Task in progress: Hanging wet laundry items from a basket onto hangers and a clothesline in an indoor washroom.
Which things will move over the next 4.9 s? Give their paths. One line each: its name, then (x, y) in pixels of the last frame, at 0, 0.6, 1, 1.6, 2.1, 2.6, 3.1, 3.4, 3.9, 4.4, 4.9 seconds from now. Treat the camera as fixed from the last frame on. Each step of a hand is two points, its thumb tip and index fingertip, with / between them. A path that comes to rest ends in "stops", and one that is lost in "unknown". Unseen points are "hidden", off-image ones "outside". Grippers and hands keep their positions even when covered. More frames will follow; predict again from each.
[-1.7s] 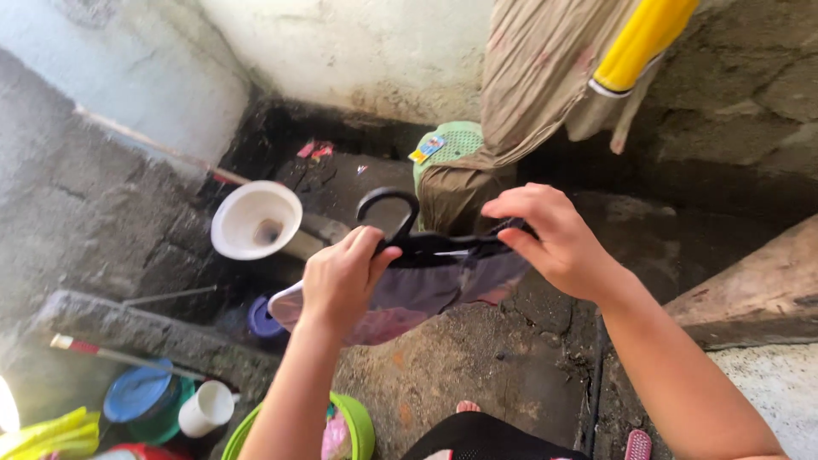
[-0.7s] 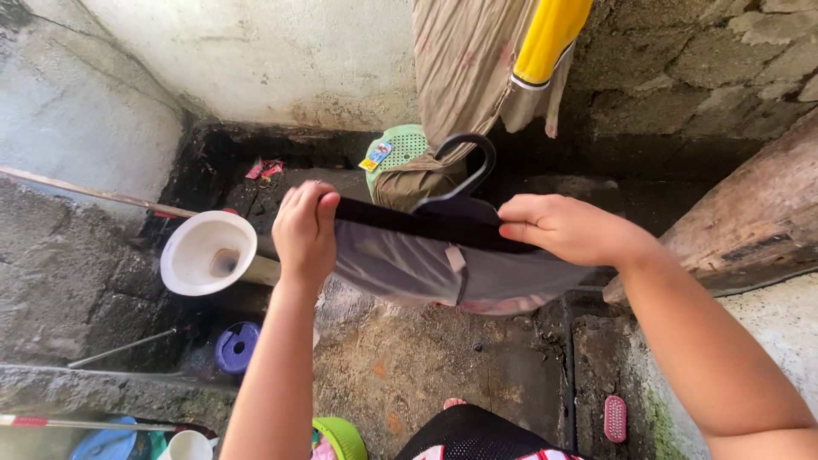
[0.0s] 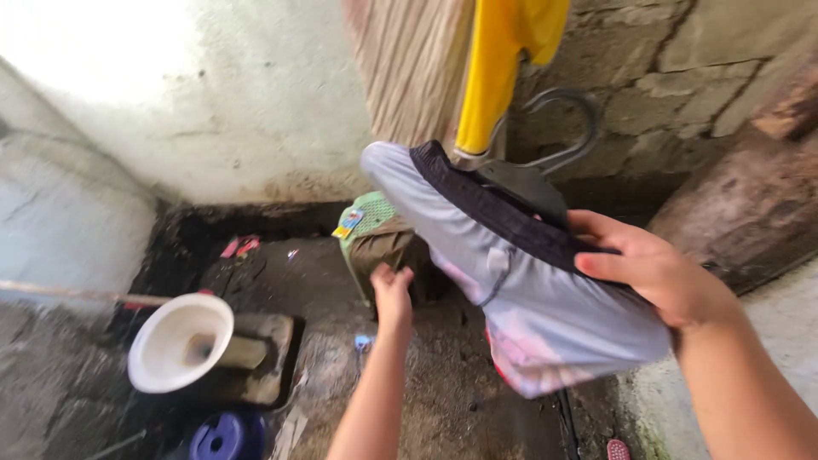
lavender shorts with black waistband: (524, 287) (589, 320) (605, 301) (538, 137) (499, 96) (534, 86) hidden hidden hidden hidden hidden
wide black plastic hanger: (527, 181) (616, 190) (643, 171) outside outside hidden hidden hidden hidden hidden hidden
left hand: (408, 268)/(382, 259) (496, 308)/(488, 305) (490, 323)/(491, 324) unknown
right hand: (577, 265)/(547, 230) (692, 274)/(648, 233) (711, 248)/(680, 208) outside outside (427, 319)/(430, 318) outside outside outside outside outside

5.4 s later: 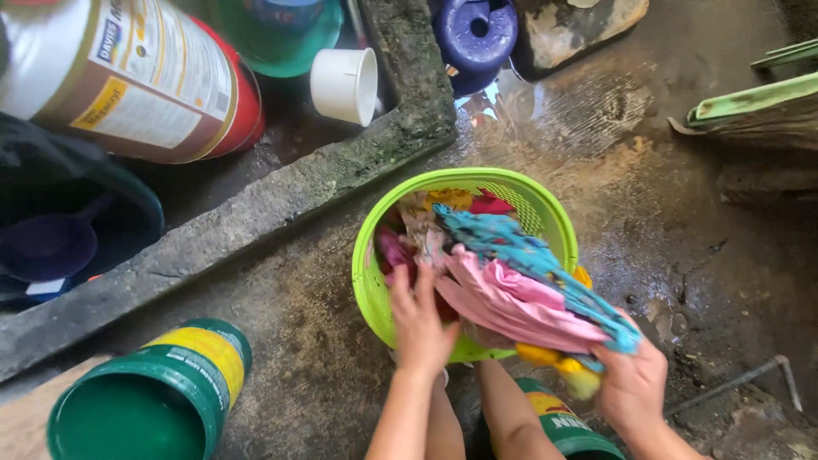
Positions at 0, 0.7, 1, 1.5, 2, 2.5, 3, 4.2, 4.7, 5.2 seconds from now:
yellow tank top with olive trim: (556, 358) (536, 325) (539, 319) (647, 422) (764, 449) outside outside outside outside (690, 456)
light blue cartoon-print shirt: (537, 268) (521, 249) (539, 261) (655, 350) (445, 417) outside hidden outside outside outside
light pink garment: (518, 304) (463, 284) (446, 265) (418, 241) stops
left hand: (446, 314)/(401, 260) (398, 329)/(395, 314) (426, 321)/(393, 299) (565, 374)/(554, 322) (507, 383)/(433, 352) (499, 355)/(498, 335) outside outside outside/(629, 455) outside
right hand: (589, 343)/(588, 316) (553, 300)/(544, 293) (585, 303)/(566, 293) (703, 357)/(646, 327) outside unknown

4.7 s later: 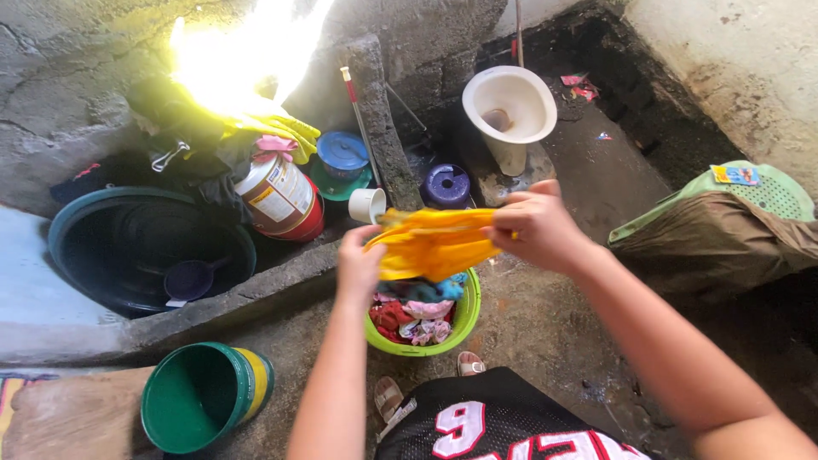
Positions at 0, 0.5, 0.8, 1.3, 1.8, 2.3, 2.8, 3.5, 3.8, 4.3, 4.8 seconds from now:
yellow tank top with olive trim: (432, 243) (425, 266) (439, 281) (454, 257) (471, 264) (396, 223) (348, 264) (184, 345) (160, 335) (160, 283) (298, 244)
thin black hanger: hidden hidden hidden hidden hidden hidden hidden hidden outside outside (355, 233)
light blue cartoon-print shirt: (428, 289) (300, 330) (336, 329) (409, 327) (318, 285) (432, 318) (188, 324) (158, 396) (139, 385) (163, 355) (270, 291)
left hand: (382, 246)/(378, 225) (410, 254)/(419, 259) (460, 287)/(471, 294) (392, 214)/(408, 218) (393, 257)/(381, 252) (413, 250)/(412, 243) (270, 270)/(263, 268) (71, 278)/(88, 291) (60, 274)/(63, 273) (107, 237)/(104, 195) (266, 214)/(279, 182)
right hand: (487, 241)/(501, 246) (457, 268)/(448, 258) (431, 285)/(428, 274) (496, 256)/(493, 240) (456, 241)/(475, 230) (413, 222)/(400, 193) (426, 181)/(418, 168) outside outside (254, 71)/(239, 57) (468, 293)/(451, 305)

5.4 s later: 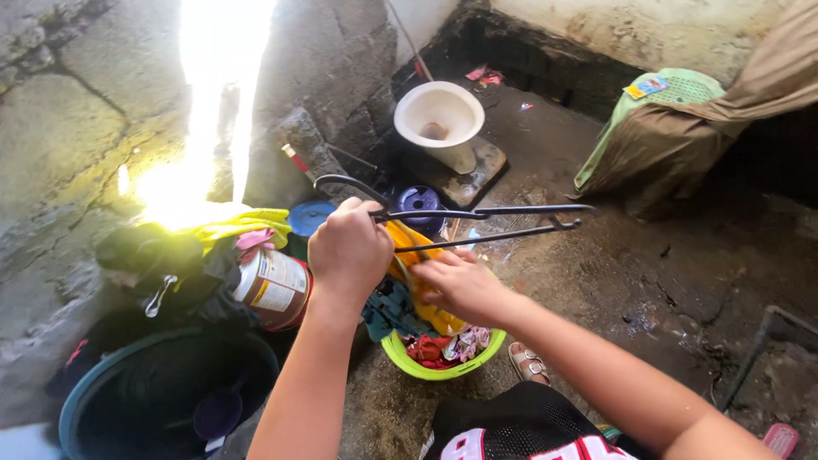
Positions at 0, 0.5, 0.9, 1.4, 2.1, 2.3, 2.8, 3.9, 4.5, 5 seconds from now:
yellow tank top with olive trim: (419, 275) (460, 260) (483, 255) (666, 250) outside outside outside hidden hidden hidden
thin black hanger: (415, 224) (422, 224) (476, 191) (758, 156) outside hidden outside hidden hidden hidden
light blue cartoon-print shirt: (390, 310) (329, 292) (417, 276) (519, 244) outside outside outside (511, 272) (429, 286) (452, 267)
left hand: (371, 222)/(377, 212) (382, 226)/(384, 226) (428, 200)/(413, 190) (592, 167)/(584, 119) outside outside outside (489, 240)/(481, 226) (432, 284)/(420, 287) (422, 287)/(407, 291)
right hand: (430, 289)/(418, 272) (531, 254)/(528, 242) (536, 221)/(532, 209) (802, 220)/(800, 219) outside outside outside (492, 226)/(491, 225) (434, 262)/(424, 271) (454, 197)/(446, 214)

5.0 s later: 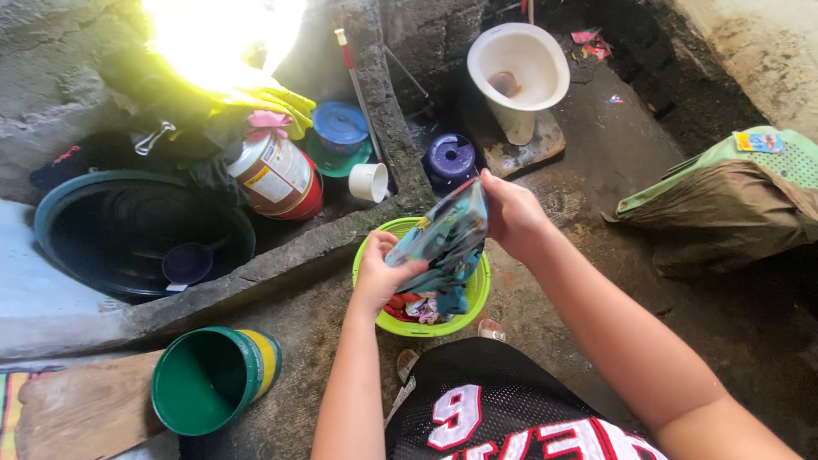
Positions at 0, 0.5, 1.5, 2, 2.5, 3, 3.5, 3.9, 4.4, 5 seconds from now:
light blue cartoon-print shirt: (447, 245) (462, 253) (383, 297) (438, 254) (367, 271) (397, 249) (441, 243) (441, 227) (385, 251) outside
left hand: (408, 250)/(393, 246) (405, 241)/(433, 228) (348, 268)/(342, 276) (387, 363)/(378, 361) (341, 251)/(350, 235) (359, 249)/(388, 233) (366, 269)/(375, 258) (322, 267)/(312, 278) (232, 266)/(243, 305) outside
right hand: (485, 174)/(467, 188) (500, 229)/(499, 215) (459, 333)/(457, 329) (466, 220)/(451, 212) (459, 323)/(433, 312) (405, 237)/(394, 231) (560, 128)/(540, 138) (621, 104)/(603, 106) (507, 156)/(499, 164) outside

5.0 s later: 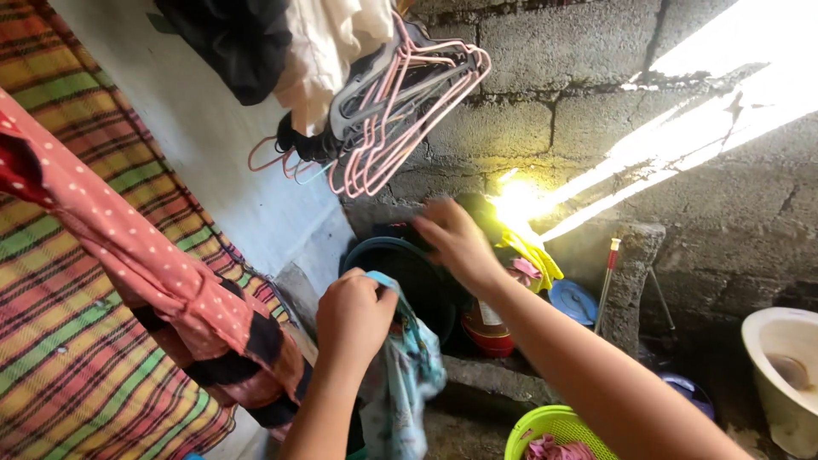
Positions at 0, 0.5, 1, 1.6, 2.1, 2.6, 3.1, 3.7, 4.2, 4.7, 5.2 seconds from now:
light blue cartoon-print shirt: (406, 364) (380, 345) (465, 342) (600, 371) (702, 451) (772, 455) outside outside hidden hidden hidden
pink plastic hanger: (412, 77) (401, 69) (643, 279) (657, 389) (788, 385) (746, 365) outside hidden hidden hidden hidden
left hand: (388, 287)/(375, 296) (376, 260)/(365, 274) (442, 280)/(446, 270) (589, 345)/(592, 339) (741, 369)/(702, 363) (707, 362)/(687, 359) (752, 370)/(737, 342) outside unknown
right hand: (423, 227)/(429, 214) (390, 154)/(397, 153) (719, 380)/(699, 363) outside (677, 455)/(665, 433) outside outside unknown

